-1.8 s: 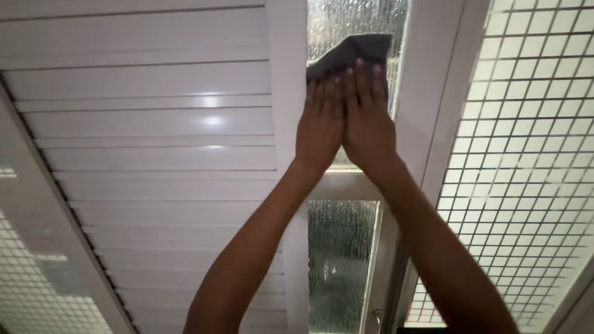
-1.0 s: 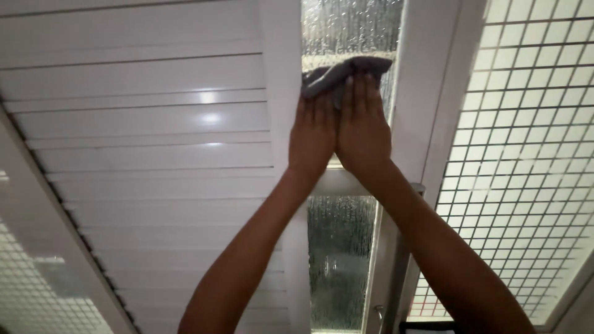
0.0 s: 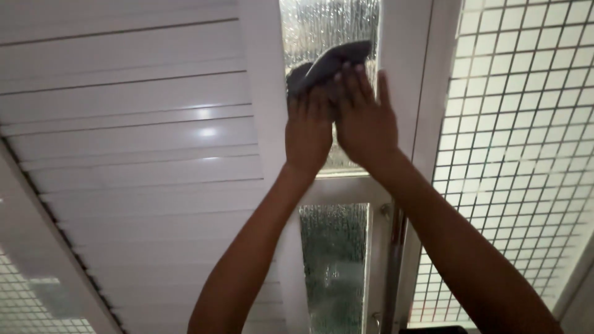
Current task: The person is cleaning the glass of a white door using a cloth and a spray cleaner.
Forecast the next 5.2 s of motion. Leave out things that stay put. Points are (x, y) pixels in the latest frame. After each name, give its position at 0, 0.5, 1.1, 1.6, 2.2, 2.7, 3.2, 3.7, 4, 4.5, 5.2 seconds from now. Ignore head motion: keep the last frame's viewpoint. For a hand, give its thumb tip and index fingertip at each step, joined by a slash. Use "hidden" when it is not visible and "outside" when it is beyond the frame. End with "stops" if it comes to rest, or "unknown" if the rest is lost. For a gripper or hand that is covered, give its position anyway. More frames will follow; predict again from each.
gray cleaning cloth: (327, 68) (323, 80) (339, 68) (339, 133) (303, 188) (316, 268) (315, 206) (316, 266) (321, 249) (318, 233) (306, 170)
left hand: (324, 117)/(324, 94) (322, 123)/(321, 106) (324, 106)/(331, 83) (340, 161)/(334, 150) (304, 219)/(302, 199) (314, 290)/(311, 276) (323, 235)/(318, 222) (321, 289)/(319, 277) (325, 275)/(322, 263) (321, 264)/(319, 247) (304, 206)/(300, 184)
right hand: (339, 110)/(340, 75) (335, 116)/(330, 86) (344, 103)/(348, 78) (348, 158)/(339, 141) (317, 214)/(309, 198) (327, 284)/(321, 280) (321, 231)/(318, 212) (325, 279)/(319, 274) (326, 269)/(322, 264) (324, 259)/(320, 241) (308, 202)/(304, 179)

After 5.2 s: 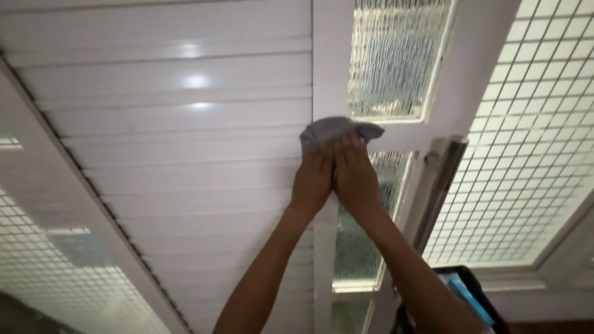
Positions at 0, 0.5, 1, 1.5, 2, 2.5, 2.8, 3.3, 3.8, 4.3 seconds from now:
gray cleaning cloth: (338, 131) (393, 130) (398, 138) (339, 174) (339, 226) (350, 203) (342, 227) (337, 243) (347, 248) (391, 290)
left hand: (331, 168)/(329, 145) (388, 163)/(385, 148) (386, 172)/(387, 159) (339, 202)/(335, 188) (340, 250)/(341, 242) (352, 235)/(351, 214) (335, 256)/(339, 245) (339, 268)/(341, 258) (354, 248)/(343, 237) (393, 294)/(385, 284)
right hand: (337, 163)/(336, 140) (391, 162)/(391, 145) (391, 173)/(391, 146) (341, 203)/(340, 186) (353, 250)/(342, 237) (364, 237)/(356, 216) (349, 260)/(342, 243) (344, 273)/(346, 250) (370, 288)/(365, 260) (420, 315)/(414, 289)

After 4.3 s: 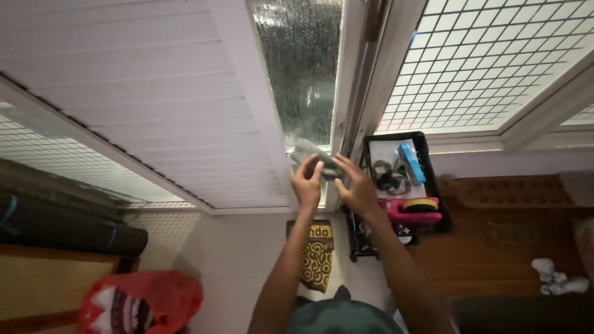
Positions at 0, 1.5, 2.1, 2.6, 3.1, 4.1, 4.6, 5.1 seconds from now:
gray cleaning cloth: (316, 158) (346, 190) (269, 196) (133, 203) (87, 191) (183, 186) (296, 232) (426, 219)
small black spray bottle: (390, 180) (389, 182) (304, 188) (198, 182) (150, 162) (223, 197) (335, 252) (499, 245)
left hand: (319, 162)/(314, 153) (344, 195)/(341, 185) (266, 204)/(263, 194) (129, 212)/(123, 200) (82, 202)/(74, 190) (175, 192)/(179, 179) (286, 236)/(293, 220) (419, 226)/(420, 203)
right hand: (336, 180)/(335, 157) (386, 185)/(387, 175) (297, 191)/(299, 181) (182, 184)/(186, 174) (130, 166)/(134, 156) (203, 197)/(212, 187) (321, 250)/(331, 241) (500, 247)/(506, 239)

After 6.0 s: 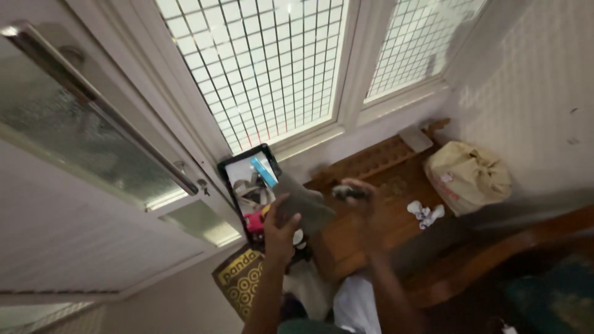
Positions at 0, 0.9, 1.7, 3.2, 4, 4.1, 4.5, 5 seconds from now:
gray cleaning cloth: (303, 204) (278, 175) (276, 155) (266, 133) (269, 120) (265, 116) (252, 118) (222, 131)
small black spray bottle: (351, 192) (309, 159) (305, 127) (319, 92) (320, 77) (322, 80) (322, 78) (281, 80)
left hand: (300, 219)/(289, 197) (274, 187)/(264, 167) (275, 168)/(262, 149) (270, 145)/(250, 130) (275, 133)/(255, 116) (275, 131)/(254, 114) (267, 133)/(243, 115) (238, 144)/(211, 129)
right hand: (350, 201)/(354, 186) (307, 165)/(316, 152) (305, 132)/(308, 118) (320, 92)/(318, 82) (316, 81)/(334, 46) (312, 86)/(328, 53) (311, 79)/(319, 55) (268, 83)/(275, 57)

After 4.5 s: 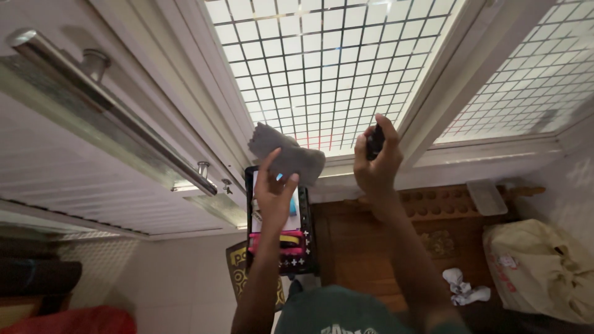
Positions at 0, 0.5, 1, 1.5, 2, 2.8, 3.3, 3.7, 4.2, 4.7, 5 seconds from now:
gray cleaning cloth: (286, 156) (249, 162) (228, 168) (243, 170) (284, 157) (284, 158) (250, 171) (254, 171) (302, 173) (337, 179) (331, 176)
small black spray bottle: (375, 141) (327, 130) (277, 103) (323, 104) (405, 95) (420, 100) (310, 124) (323, 137) (386, 141) (411, 142) (407, 143)
left hand: (296, 177)/(278, 151) (261, 181)/(239, 157) (240, 187)/(218, 165) (254, 188)/(233, 164) (294, 177)/(276, 150) (293, 179)/(275, 154) (262, 189)/(241, 166) (262, 190)/(244, 167) (310, 192)/(293, 168) (345, 195)/(326, 172) (340, 193)/(323, 169)
right hand: (363, 136)/(380, 116) (313, 127)/(327, 105) (264, 96)/(270, 76) (312, 94)/(326, 78) (397, 85)/(414, 70) (410, 91)/(435, 76) (300, 118)/(306, 102) (314, 129)/(320, 116) (379, 132)/(392, 121) (403, 134)/(417, 120) (400, 134)/(413, 124)

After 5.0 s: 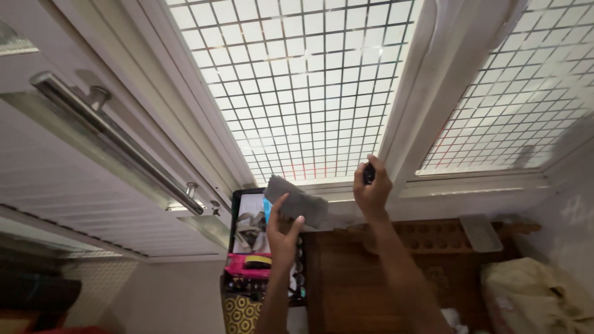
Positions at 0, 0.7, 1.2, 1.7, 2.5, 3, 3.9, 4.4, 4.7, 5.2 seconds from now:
gray cleaning cloth: (295, 202) (250, 200) (222, 208) (220, 214) (269, 181) (306, 174) (246, 79) (257, 57) (266, 64) (219, 59)
small black spray bottle: (368, 173) (291, 175) (283, 184) (270, 207) stops
left hand: (303, 219)/(288, 195) (258, 218)/(242, 195) (234, 223)/(213, 203) (230, 229)/(209, 210) (289, 203)/(263, 172) (318, 193)/(298, 161) (249, 121)/(229, 84) (279, 100)/(260, 60) (284, 109)/(270, 69) (244, 100)/(219, 62)
right hand: (361, 164)/(371, 154) (286, 167)/(292, 157) (277, 184)/(280, 177) (267, 210)/(267, 201) (291, 190)/(299, 165) (319, 175)/(321, 163) (231, 101)/(225, 81) (260, 81)/(247, 50) (270, 91)/(262, 60) (224, 86)/(207, 57)

